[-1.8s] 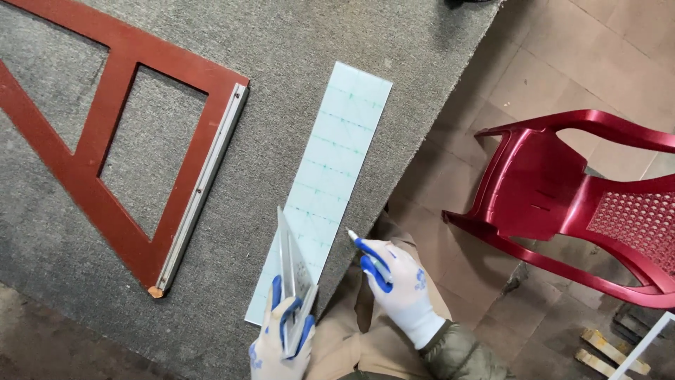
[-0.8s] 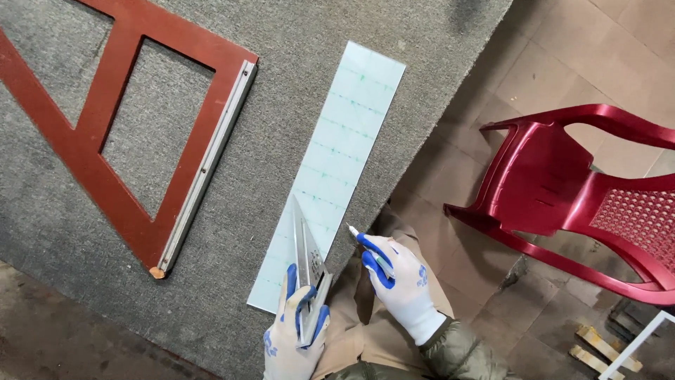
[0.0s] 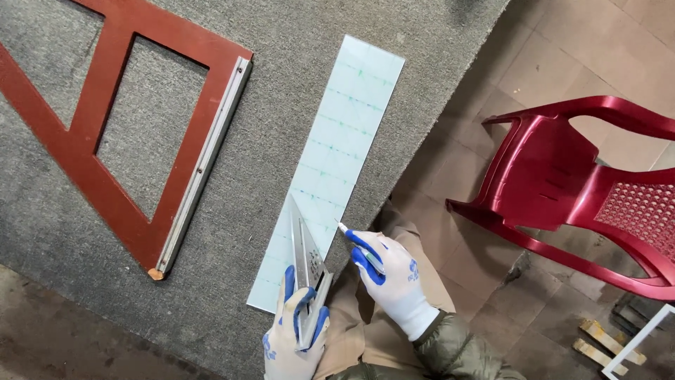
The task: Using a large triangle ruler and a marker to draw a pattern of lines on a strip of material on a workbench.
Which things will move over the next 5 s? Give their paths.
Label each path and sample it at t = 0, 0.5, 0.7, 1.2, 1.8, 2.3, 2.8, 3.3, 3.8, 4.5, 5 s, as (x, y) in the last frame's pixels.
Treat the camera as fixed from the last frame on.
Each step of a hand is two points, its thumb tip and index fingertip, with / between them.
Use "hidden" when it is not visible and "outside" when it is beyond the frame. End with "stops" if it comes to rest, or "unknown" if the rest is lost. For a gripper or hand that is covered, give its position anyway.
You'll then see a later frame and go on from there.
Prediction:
small silver triangle ruler: (307, 264) (309, 265) (309, 264) (308, 263) (308, 264) (306, 264) (306, 264) (287, 282) (294, 288) stops
white marker pen: (362, 246) (345, 246) (337, 248) (329, 245) (328, 251) (335, 273) (336, 279) (401, 237) (390, 260) (376, 265) (370, 263)
left hand: (324, 315)/(308, 289) (324, 315)/(308, 289) (325, 316)/(309, 289) (324, 314)/(310, 289) (324, 313)/(309, 289) (321, 314)/(307, 290) (322, 314)/(307, 289) (300, 330)/(286, 311) (311, 334)/(295, 311) stops
right hand: (358, 251)/(350, 232) (343, 250)/(334, 232) (334, 254)/(325, 236) (326, 253)/(314, 234) (324, 256)/(315, 239) (338, 281)/(323, 263) (337, 284)/(323, 266) (396, 252)/(382, 225) (387, 270)/(374, 246) (370, 273)/(361, 250) (366, 271)/(357, 248)

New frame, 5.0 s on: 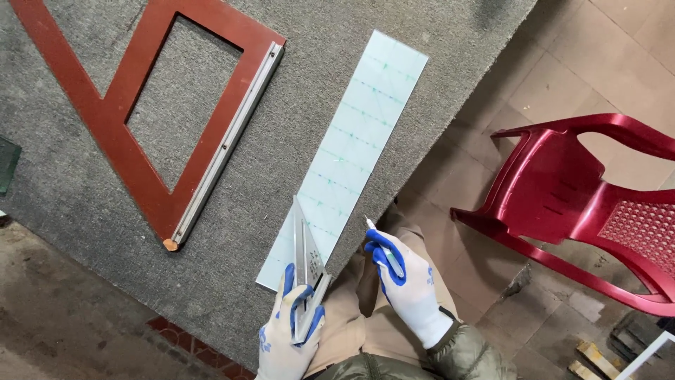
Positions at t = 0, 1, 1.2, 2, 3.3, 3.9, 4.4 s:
small silver triangle ruler: (309, 266) (310, 266) (310, 266) (307, 264) (307, 265) (292, 286) (289, 289)
white marker pen: (384, 244) (351, 256) (338, 258) (325, 257) (333, 286) (358, 276) (349, 279)
left hand: (321, 313)/(306, 287) (320, 311)/(306, 287) (321, 314)/(307, 287) (320, 312)/(309, 287) (318, 311)/(307, 289) (303, 330)/(290, 309) (301, 336)/(287, 315)
right hand: (379, 251)/(371, 228) (352, 260)/(341, 237) (343, 268)/(326, 247) (327, 267)/(313, 245) (337, 304)/(323, 278) (359, 289)/(347, 266) (352, 290)/(342, 268)

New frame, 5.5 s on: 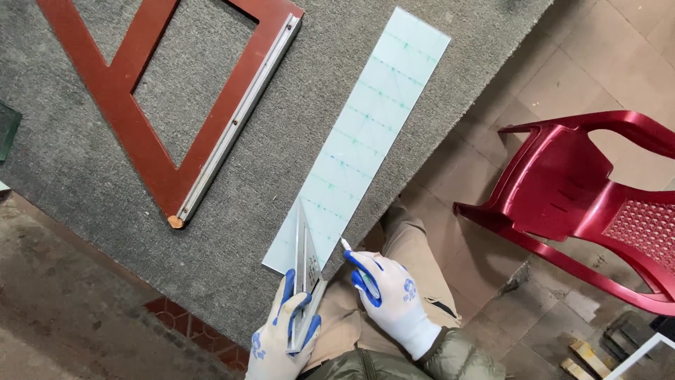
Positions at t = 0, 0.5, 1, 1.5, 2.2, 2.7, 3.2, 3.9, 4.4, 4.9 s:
small silver triangle ruler: (307, 270) (307, 269) (308, 269) (308, 269) (307, 269) (306, 269) (305, 268) (290, 309) (279, 310) (258, 305)
white marker pen: (358, 265) (353, 265) (331, 257) (325, 257) (325, 264) (329, 288) (334, 284) (412, 280) (471, 325) (425, 337)
left hand: (316, 320)/(306, 297) (317, 321)/(306, 296) (319, 324)/(305, 297) (319, 326)/(306, 297) (318, 325)/(305, 296) (316, 324)/(305, 296) (316, 325)/(301, 296) (307, 357)/(291, 337) (291, 359)/(279, 339) (273, 352)/(262, 329)
right hand: (360, 276)/(350, 252) (352, 273)/(343, 250) (333, 270)/(321, 247) (326, 272)/(314, 247) (331, 279)/(316, 256) (328, 302)/(319, 279) (333, 301)/(323, 275) (410, 288)/(399, 262) (464, 336)/(457, 308) (419, 343)/(414, 315)

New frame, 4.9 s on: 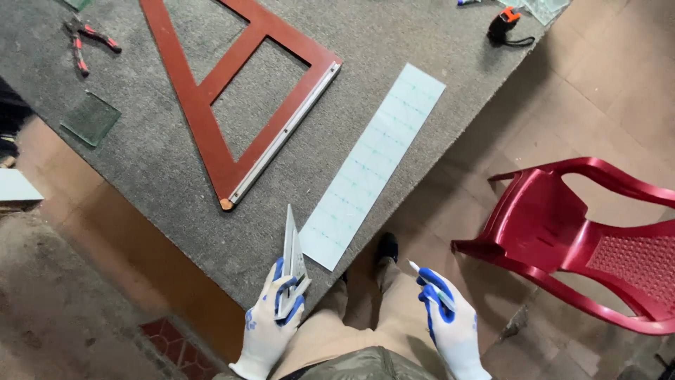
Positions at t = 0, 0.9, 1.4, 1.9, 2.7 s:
small silver triangle ruler: (293, 259) (270, 209) (262, 214) (270, 205) (407, 79)
white marker pen: (430, 283) (482, 254) hidden hidden (498, 39)
left hand: (302, 300)/(295, 278) (287, 245)/(280, 228) (278, 239)/(262, 219) (301, 227)/(285, 211) (435, 110)/(427, 98)
right hand: (426, 285)/(421, 269) (471, 238)/(469, 231) unknown

